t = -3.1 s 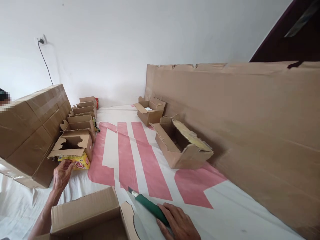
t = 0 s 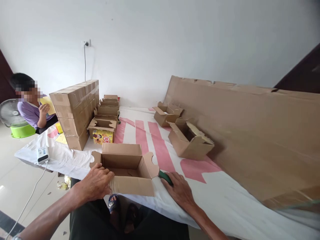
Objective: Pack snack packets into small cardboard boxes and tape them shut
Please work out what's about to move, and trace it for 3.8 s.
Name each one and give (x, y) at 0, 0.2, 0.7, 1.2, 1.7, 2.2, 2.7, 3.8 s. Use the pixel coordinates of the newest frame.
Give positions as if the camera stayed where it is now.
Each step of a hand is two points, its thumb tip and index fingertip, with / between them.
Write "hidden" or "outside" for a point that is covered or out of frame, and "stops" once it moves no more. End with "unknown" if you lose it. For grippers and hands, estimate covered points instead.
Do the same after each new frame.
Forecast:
green utility knife: (166, 178) (163, 174) (166, 171) (167, 172) (172, 170) stops
empty open cardboard box: (124, 171) (121, 163) (120, 161) (122, 162) (120, 158) (119, 158) (118, 157) (114, 157)
left hand: (111, 190)/(111, 184) (106, 181)/(108, 174) (106, 174)/(105, 161) (101, 166)/(103, 161) (105, 173)/(107, 162) (104, 172)/(107, 160) (107, 171)/(107, 159) (94, 164)/(104, 160)
right hand: (163, 178)/(163, 176) (165, 177)/(166, 177) (170, 175)/(172, 171) (169, 176)/(172, 172) (154, 158)/(151, 153) (138, 155)/(138, 147) (135, 157)/(135, 145) (132, 176)/(130, 153)

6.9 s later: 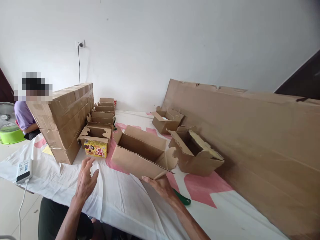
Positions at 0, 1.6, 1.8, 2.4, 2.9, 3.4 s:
empty open cardboard box: (142, 155) (137, 146) stops
yellow snack packet: (95, 149) (95, 149) (95, 149) (95, 149) (95, 149) (98, 156)
small cardboard box with notched flaps: (97, 135) (98, 137) (98, 137) (101, 135) (104, 132) (104, 130)
left hand: (95, 169)/(96, 159) (91, 154)/(95, 146) (91, 155)/(96, 147) (92, 148)/(97, 145) (94, 133)/(95, 128) (91, 167)/(101, 155)
right hand: (142, 175)/(142, 171) (141, 160)/(148, 148) (140, 161)/(148, 149) unknown

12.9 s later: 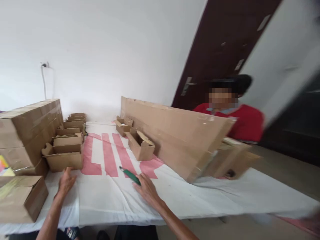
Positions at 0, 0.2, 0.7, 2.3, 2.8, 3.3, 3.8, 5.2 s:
green utility knife: (131, 176) (136, 181) (136, 181) (103, 172) (105, 171) (105, 171) (92, 174) (88, 170)
cardboard box with clear tape: (20, 198) (20, 198) (19, 202) (77, 190) (81, 189) (85, 187) (87, 191) (87, 191)
left hand: (77, 173)/(78, 167) (78, 184)/(81, 177) (2, 191)/outside (53, 187)/(55, 186) unknown
right hand: (137, 182)/(136, 179) (139, 186)/(137, 184) (139, 185)/(139, 183) (109, 174)/(104, 181) (112, 173)/(106, 180) (111, 174)/(112, 183) (97, 171)/(98, 176) (90, 167)/(98, 171)

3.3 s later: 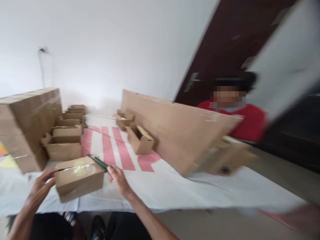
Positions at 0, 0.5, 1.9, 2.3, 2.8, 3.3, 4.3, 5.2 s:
green utility knife: (101, 163) (88, 166) (84, 161) (100, 156) (115, 175) hidden hidden hidden
cardboard box with clear tape: (80, 178) (82, 182) (82, 182) (81, 182) (82, 182) (81, 180) (81, 179) (81, 188)
left hand: (58, 177)/(58, 175) (60, 184)/(61, 177) (58, 184)/(60, 176) (56, 184)/(59, 175) (60, 184)/(60, 172) (64, 199)/(60, 163) (65, 187)/(59, 177) (66, 204)/(60, 198)
right hand: (107, 166)/(107, 175) (93, 163)/(94, 168) (86, 159)/(93, 163) (102, 153)/(108, 157) (119, 179)/(117, 176) (98, 177)/(98, 167) (103, 170)/(99, 165) (99, 187)/(98, 177)

